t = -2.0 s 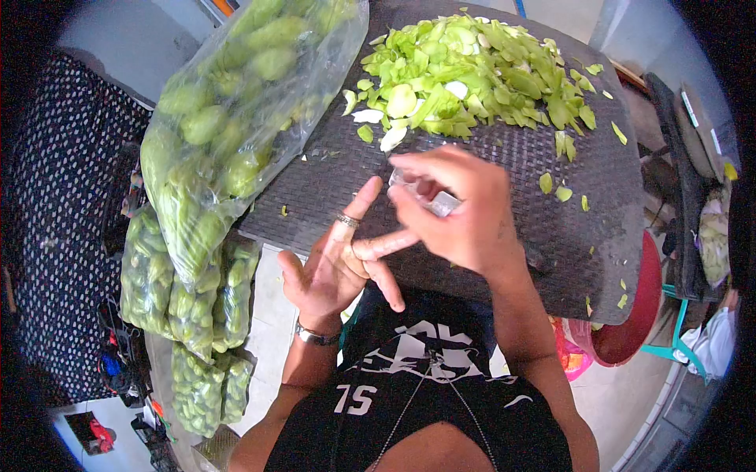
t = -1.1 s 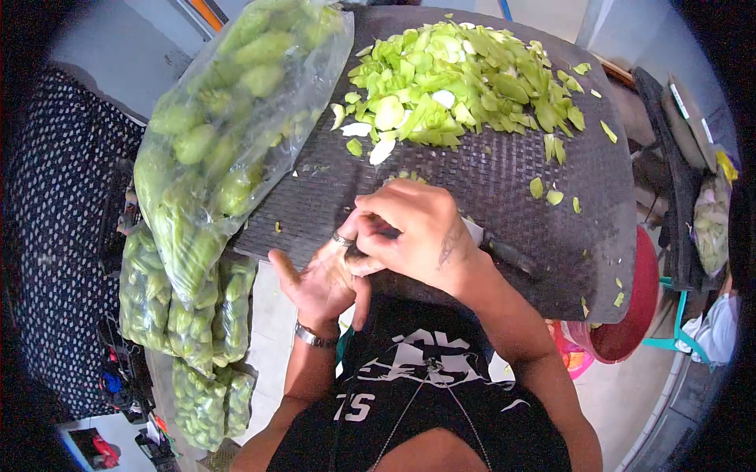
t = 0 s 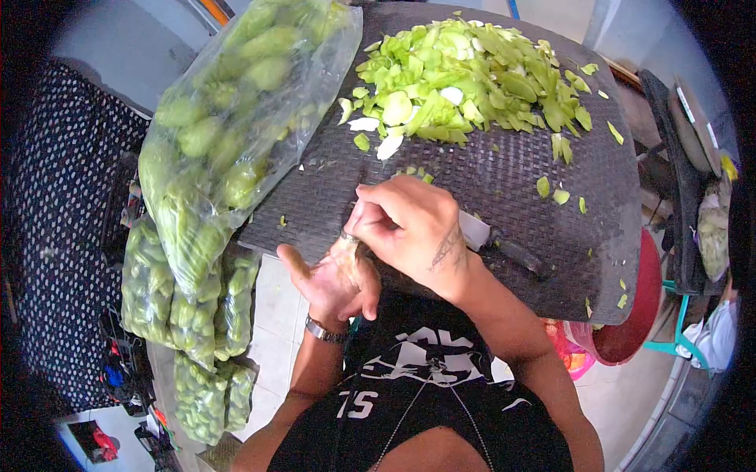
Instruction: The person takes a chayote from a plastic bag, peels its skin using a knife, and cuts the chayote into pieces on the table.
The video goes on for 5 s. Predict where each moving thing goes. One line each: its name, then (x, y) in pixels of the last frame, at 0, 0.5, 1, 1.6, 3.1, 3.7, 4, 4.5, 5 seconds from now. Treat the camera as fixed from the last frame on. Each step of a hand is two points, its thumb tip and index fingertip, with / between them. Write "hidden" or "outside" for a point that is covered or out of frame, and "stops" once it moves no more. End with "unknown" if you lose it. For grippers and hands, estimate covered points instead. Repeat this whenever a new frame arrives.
large knife with black handle: (469, 228) (469, 228) (469, 228) (469, 228) (459, 226) (452, 199) (358, 241) (333, 234) (332, 236)
left hand: (264, 249)/(360, 201) (259, 243)/(358, 194) (267, 239)/(369, 196) (326, 212)/(344, 215) (258, 239)/(304, 255) (313, 240)/(333, 272) (336, 202)/(365, 193) (301, 250)/(339, 122) (282, 267)/(325, 123)
right hand: (367, 214)/(370, 200) (361, 224)/(361, 202) (372, 208)/(373, 195) (466, 160)/(464, 148) (501, 254)/(513, 225) (472, 245)/(489, 217) (377, 323)/(403, 267) (341, 298)/(383, 245) (363, 272)/(379, 250)

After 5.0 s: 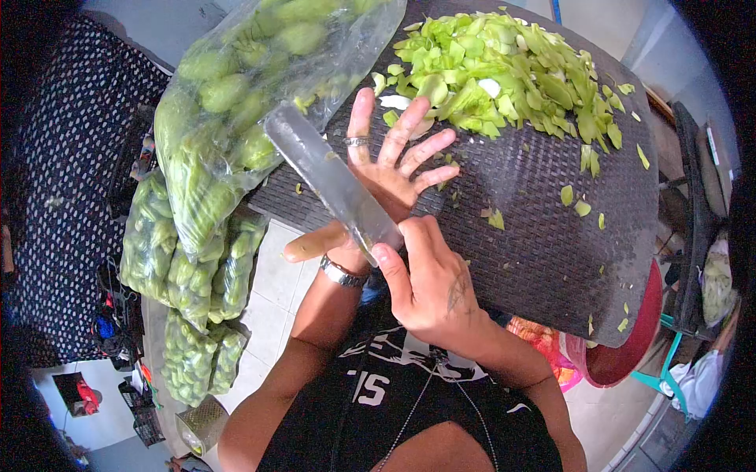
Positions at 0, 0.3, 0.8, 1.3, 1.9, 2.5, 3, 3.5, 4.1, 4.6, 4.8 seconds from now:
large knife with black handle: (358, 210) (366, 203) (355, 221) (355, 221) (360, 223) (370, 219) (366, 229) (383, 172) (350, 211) (357, 197) (356, 196)
left hand: (298, 237)/(363, 91) (311, 236)/(355, 91) (328, 159)/(358, 91) (341, 166)/(360, 90) (340, 154)/(370, 92) (361, 169)/(383, 91) (356, 174)/(382, 95) (374, 221)/(403, 105) (322, 241)/(396, 101) (359, 171)/(403, 101) unknown
right hand: (381, 253)/(400, 232) (384, 248)/(403, 225) (377, 264)/(393, 240) (380, 266)/(395, 251) (386, 265)/(405, 250) (399, 265)/(417, 250) (405, 274)/(416, 262) (369, 255)/(374, 221) (380, 251)/(393, 238) stops

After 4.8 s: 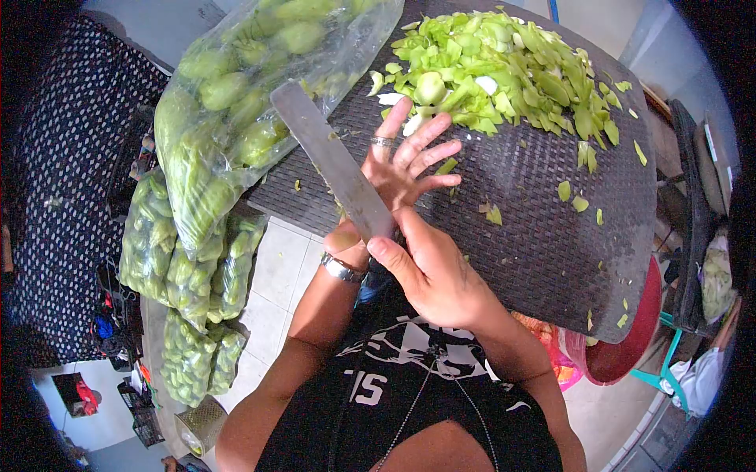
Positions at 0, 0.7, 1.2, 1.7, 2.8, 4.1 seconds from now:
large knife with black handle: (354, 189) (367, 179) (359, 193) (368, 195) (355, 184) (452, 171)
right hand: (375, 242)/(388, 229) (382, 236)/(396, 178) (381, 246)/(401, 224) (389, 247)/(412, 235) (394, 245)/(400, 220) (429, 222)/(433, 225)

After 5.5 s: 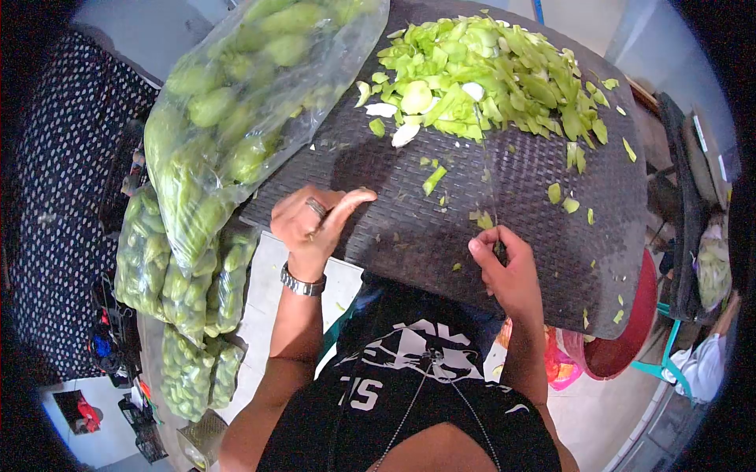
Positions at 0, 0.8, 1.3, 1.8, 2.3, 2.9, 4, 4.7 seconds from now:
large knife with black handle: (491, 201) (422, 200) (370, 212) (366, 213) (400, 191) (407, 200) (505, 202) (510, 202)
left hand: (365, 193)/(337, 210) (374, 237)/(350, 245) (382, 254)/(388, 222) (364, 261)/(386, 211) (381, 255)/(360, 246) (394, 229)/(372, 239) (299, 112)/(292, 114) (283, 95)/(276, 88)
right hand: (472, 244)/(478, 250) (417, 248)/(422, 240) (361, 277)/(385, 251) (361, 275)/(386, 254) (378, 263)/(383, 246) (394, 245)/(399, 247) (470, 241)/(472, 249) (475, 241)/(477, 248)

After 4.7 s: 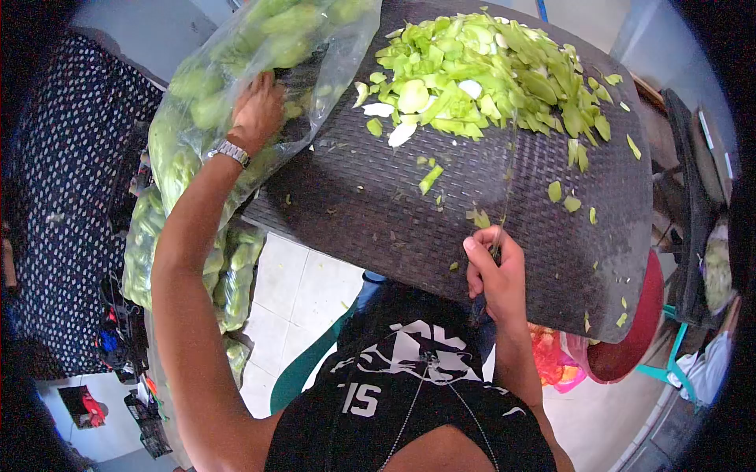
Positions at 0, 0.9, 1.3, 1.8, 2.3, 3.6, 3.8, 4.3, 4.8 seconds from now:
large knife with black handle: (506, 201) (509, 209) (498, 207) (499, 205) (509, 208) (498, 177) (514, 179) (558, 172) (515, 218)
green chayote: hidden hidden hidden hidden (316, 101) (441, 199) (434, 204) (402, 215) (408, 244)
left hand: (282, 97)/(276, 90) (253, 118)/(248, 112) (254, 123)/(250, 115) (255, 117)/(254, 112) (311, 119)/(313, 81) (452, 244)/(448, 188) (450, 243)/(447, 193) (412, 237)/(416, 198) (426, 278)/(434, 226)
right hand: (469, 241)/(472, 247) (470, 243)/(474, 249) (466, 238)/(472, 246) (464, 241)/(470, 247) (470, 243)/(473, 249) (471, 228)/(478, 198) (499, 218)/(519, 197) (546, 200)/(553, 204) (505, 249)/(528, 249)

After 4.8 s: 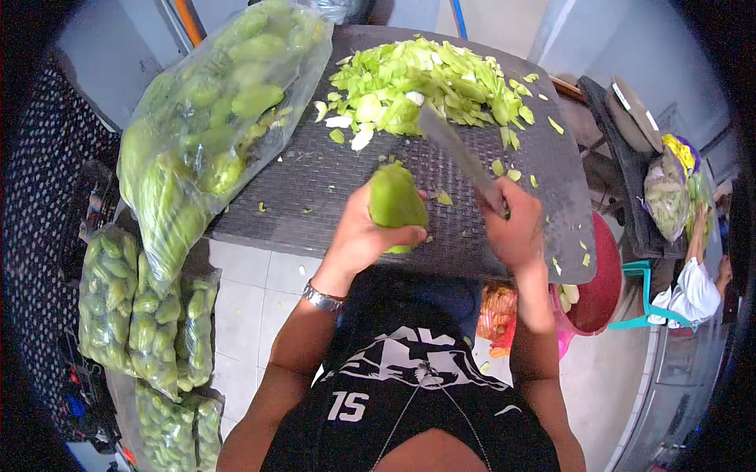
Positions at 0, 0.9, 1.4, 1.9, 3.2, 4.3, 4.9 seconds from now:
large knife with black handle: (476, 173) (420, 233) (465, 158) (456, 182) (424, 223) (466, 150) (414, 218)
green chayote: (397, 206) (427, 211) (394, 203) (408, 189) (425, 200) (415, 205) (397, 206)
left hand: (418, 233)/(416, 187) (439, 225)/(419, 187) (411, 200)/(401, 189) (341, 167)/(394, 165) (437, 234)/(421, 182) (433, 243)/(409, 181) (377, 188)/(405, 186)
right hand: (475, 198)/(492, 197) (416, 260)/(461, 222) (478, 170)/(500, 207) (482, 178)/(429, 199) (434, 243)/(466, 208) (474, 171)/(498, 182) (425, 237)/(455, 207)

